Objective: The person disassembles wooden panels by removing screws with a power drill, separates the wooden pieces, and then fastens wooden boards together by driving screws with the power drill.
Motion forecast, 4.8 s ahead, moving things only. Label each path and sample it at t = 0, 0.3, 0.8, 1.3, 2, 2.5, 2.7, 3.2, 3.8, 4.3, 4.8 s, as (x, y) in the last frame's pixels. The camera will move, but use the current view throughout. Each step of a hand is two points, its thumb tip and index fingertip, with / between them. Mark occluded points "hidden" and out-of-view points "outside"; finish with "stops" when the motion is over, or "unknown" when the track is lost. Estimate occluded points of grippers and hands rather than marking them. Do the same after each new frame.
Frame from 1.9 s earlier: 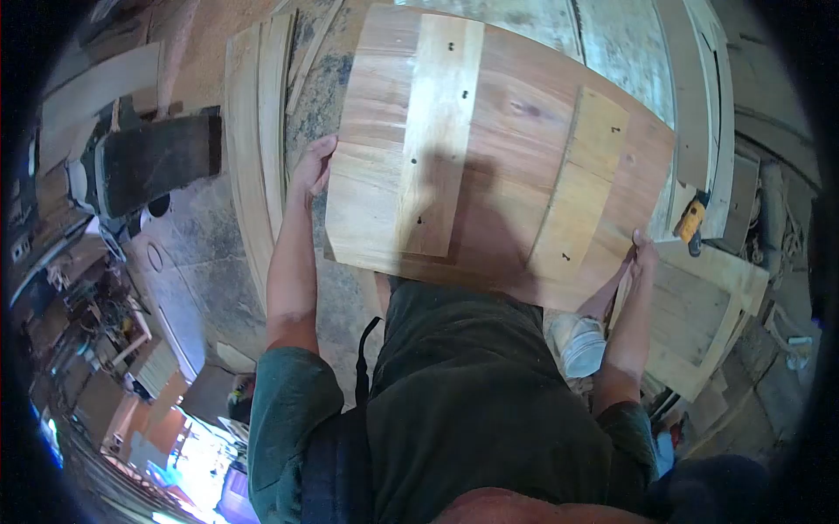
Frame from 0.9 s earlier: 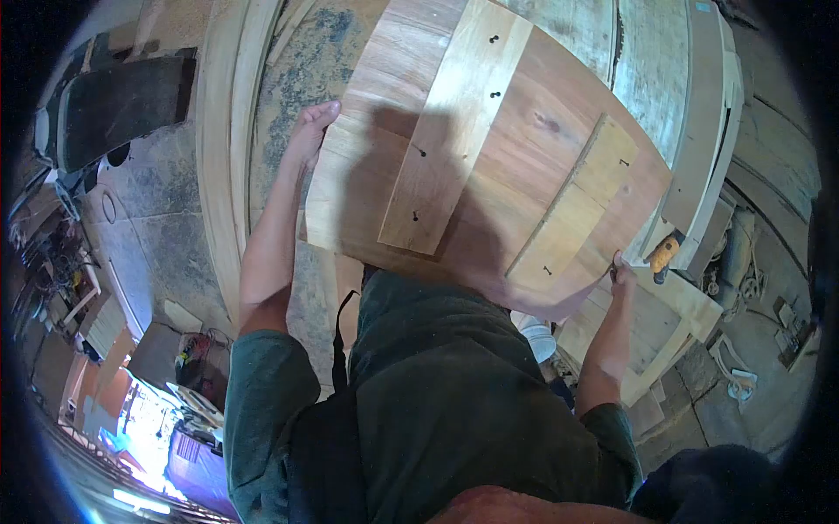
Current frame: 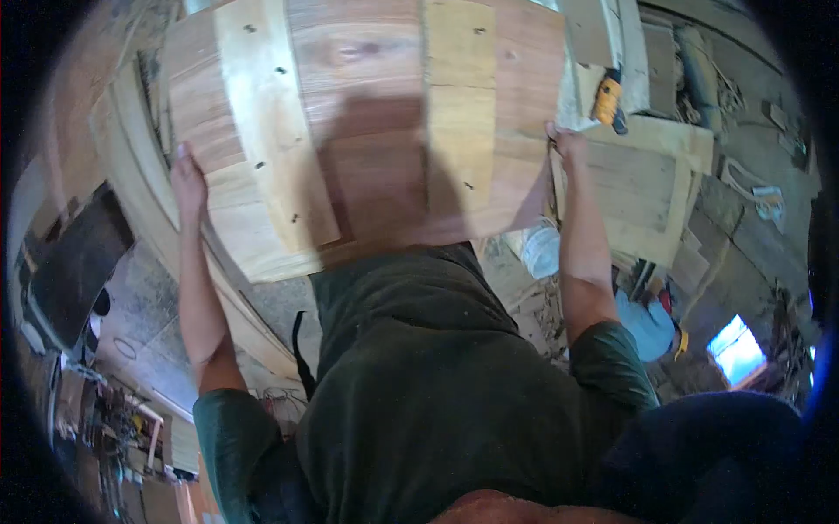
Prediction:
left hand: (185, 146)/(195, 154) (184, 145)/(194, 166) (183, 143)/(187, 149) (179, 145)/(186, 150) (178, 146)/(199, 143) (182, 148)/(205, 150) (168, 158)/(191, 143) (185, 151)/(201, 153) (184, 150)/(196, 155) stops
right hand: (548, 122)/(557, 125) (544, 121)/(551, 131) (544, 123)/(552, 136) (546, 122)/(552, 134) (548, 119)/(555, 132) (551, 121)/(552, 134) (558, 119)/(557, 129) (568, 117)/(564, 126) (554, 122)/(554, 129) stops

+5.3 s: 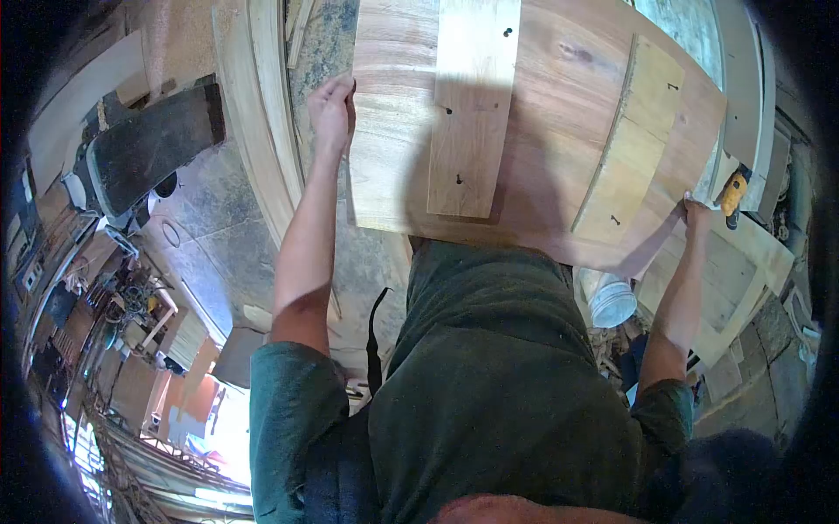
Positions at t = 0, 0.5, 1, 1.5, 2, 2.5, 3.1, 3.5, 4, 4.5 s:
wide yellowish wooden board: (531, 177) (524, 169) (522, 167) (515, 168) (511, 164) (514, 163) (507, 168) (523, 187) stops
pale wooden batten with screws: (472, 92) (472, 92) (472, 92) (472, 92) (472, 92) (472, 92) (472, 92) (476, 80) (591, 235) (697, 320)
yellow wooden batten with screws: (633, 141) (633, 141) (633, 141) (633, 141) (633, 141) (633, 141) (633, 141) (637, 145) (696, 143) (779, 268)
left hand: (345, 77)/(356, 74) (352, 81)/(362, 83) (353, 86)/(362, 90) (355, 86)/(368, 83) (344, 56)/(342, 71) (358, 51)/(355, 79) (368, 62)/(361, 91) (519, 145)/(452, 79) (642, 210)/(632, 169) (730, 230)/(724, 179)
right hand: (686, 189)/(686, 200) (684, 188)/(691, 201) (684, 187)/(685, 198) (681, 185)/(684, 198) (680, 185)/(683, 187) (684, 188)/(685, 194) (681, 186)/(691, 193) (598, 181)/(661, 175) (642, 238)/(691, 188) (755, 296)/(765, 263)

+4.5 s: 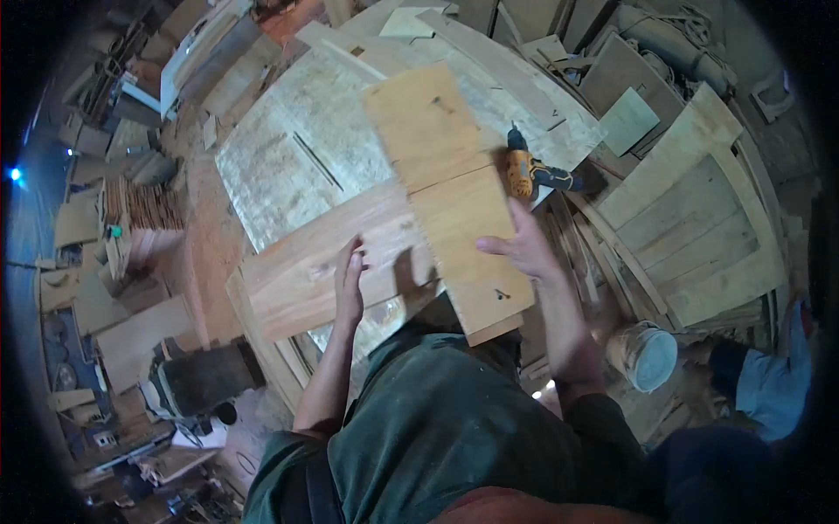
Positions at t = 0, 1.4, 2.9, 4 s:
wide yellowish wooden board: (399, 341) (399, 341) (623, 327) (566, 308)
yellow wooden batten with screws: (450, 196) hidden (450, 87) (450, 87)
left hand: (367, 261)/(360, 240) (365, 263)/(350, 248) (531, 404)/(541, 383) (489, 333)/(499, 324)
right hand: (474, 246)/(481, 205) (488, 287)/(494, 288) (583, 421)/(586, 408) (710, 475)/(694, 447)

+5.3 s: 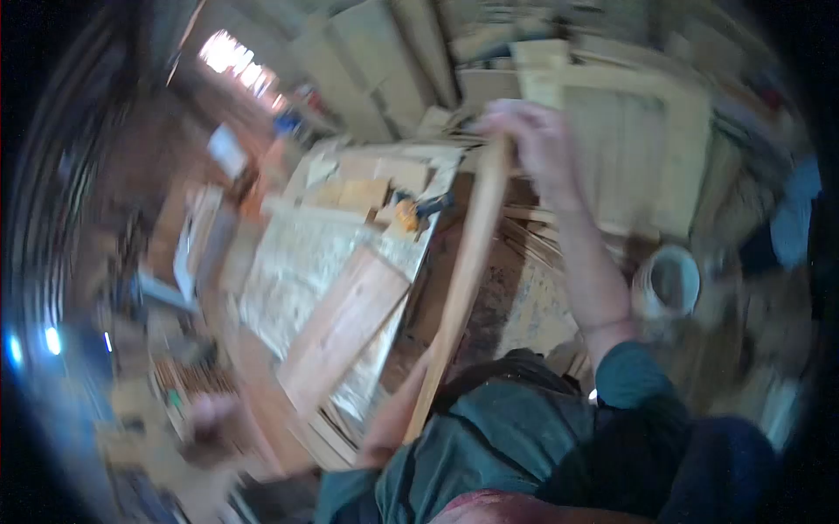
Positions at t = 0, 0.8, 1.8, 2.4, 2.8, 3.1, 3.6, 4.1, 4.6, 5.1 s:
reddish wooden board with a knot: (343, 327) (343, 327) (343, 327) (327, 309) (337, 319) (330, 325) (339, 373) (280, 376) (225, 384) (203, 349)
wide yellowish wooden board: (461, 282) (494, 315) (424, 356) (399, 344) (411, 352) (411, 349) (421, 376) (359, 379) (285, 393) (252, 364)
left hand: (452, 318)/(472, 321) (421, 344)/(425, 348) (315, 354)/(316, 366) (266, 334)/(261, 337) (279, 378)/(285, 389) (269, 376)/(281, 383) (269, 409)/(279, 410) (253, 439)/(261, 436) (215, 442)/(220, 443) (181, 391)/(186, 396)
right hand: (498, 113)/(485, 114) (569, 222)/(568, 223) (413, 310)/(435, 315) (373, 271)/(387, 261) (369, 265)/(387, 256) (366, 283)/(387, 277) (367, 399)/(384, 400) (255, 360)/(271, 358) (204, 329)/(214, 327) (196, 307)/(207, 306)

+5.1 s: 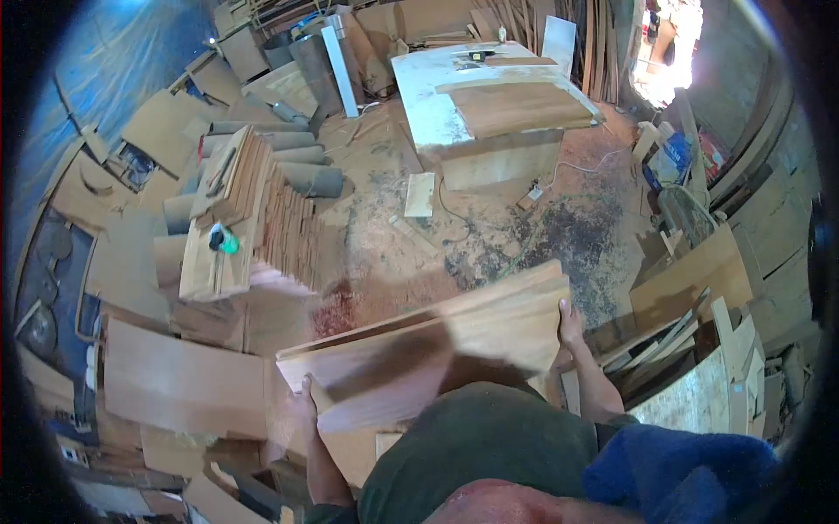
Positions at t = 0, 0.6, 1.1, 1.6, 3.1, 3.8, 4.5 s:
reddish wooden board with a knot: (426, 312) (356, 173) (334, 118) (357, 84) (426, 74) stops
wide yellowish wooden board: (433, 356) (367, 211) (341, 142) (356, 101) (413, 79) (415, 75) (419, 76)
black and yellow cordless drill: (480, 56) (480, 56) (480, 56) (480, 56) (480, 56) (480, 56) (440, 40)
left hand: (307, 379)/(301, 378) (275, 235)/(273, 247) (269, 155)/(267, 163) (293, 99)/(295, 101) (426, 57)/(429, 55) stops
right hand: (562, 300)/(562, 308) (437, 135)/(442, 144) (402, 85)/(404, 93) (410, 71)/(411, 76) (456, 52)/(460, 58) (458, 48)/(464, 43) (434, 38)/(439, 39)

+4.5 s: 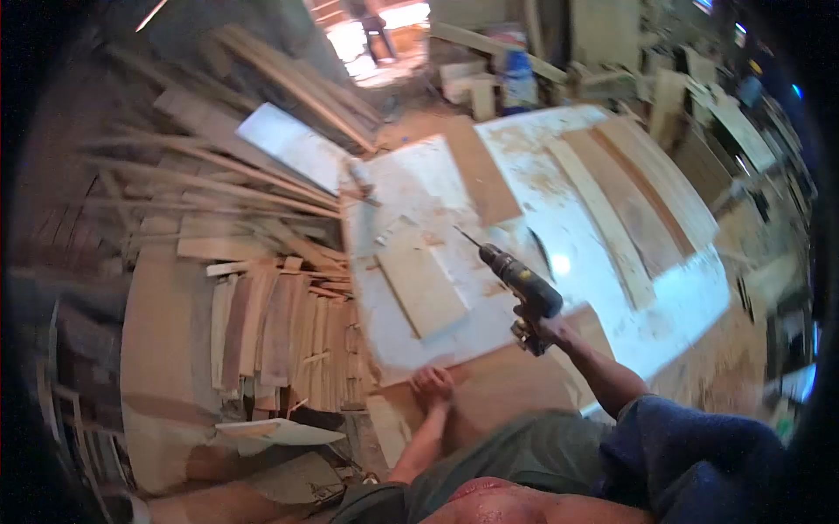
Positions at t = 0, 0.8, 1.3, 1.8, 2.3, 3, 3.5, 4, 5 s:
reddish wooden board with a knot: (485, 360) (528, 365) stops
wide yellowish wooden board: (492, 386) (533, 384) stops
black and yellow cordless drill: (527, 291) (730, 421) (766, 398) (782, 298) (767, 242) (755, 190) (706, 127) (639, 77) (593, 122)
right hand: (516, 312)/(514, 297) (719, 445)/(718, 441) (765, 400)/(764, 399) (785, 300)/(785, 299) (775, 246)/(774, 245) (769, 198)/(768, 197) (718, 131)/(716, 130) (650, 79)/(643, 77) (607, 126)/(600, 124)

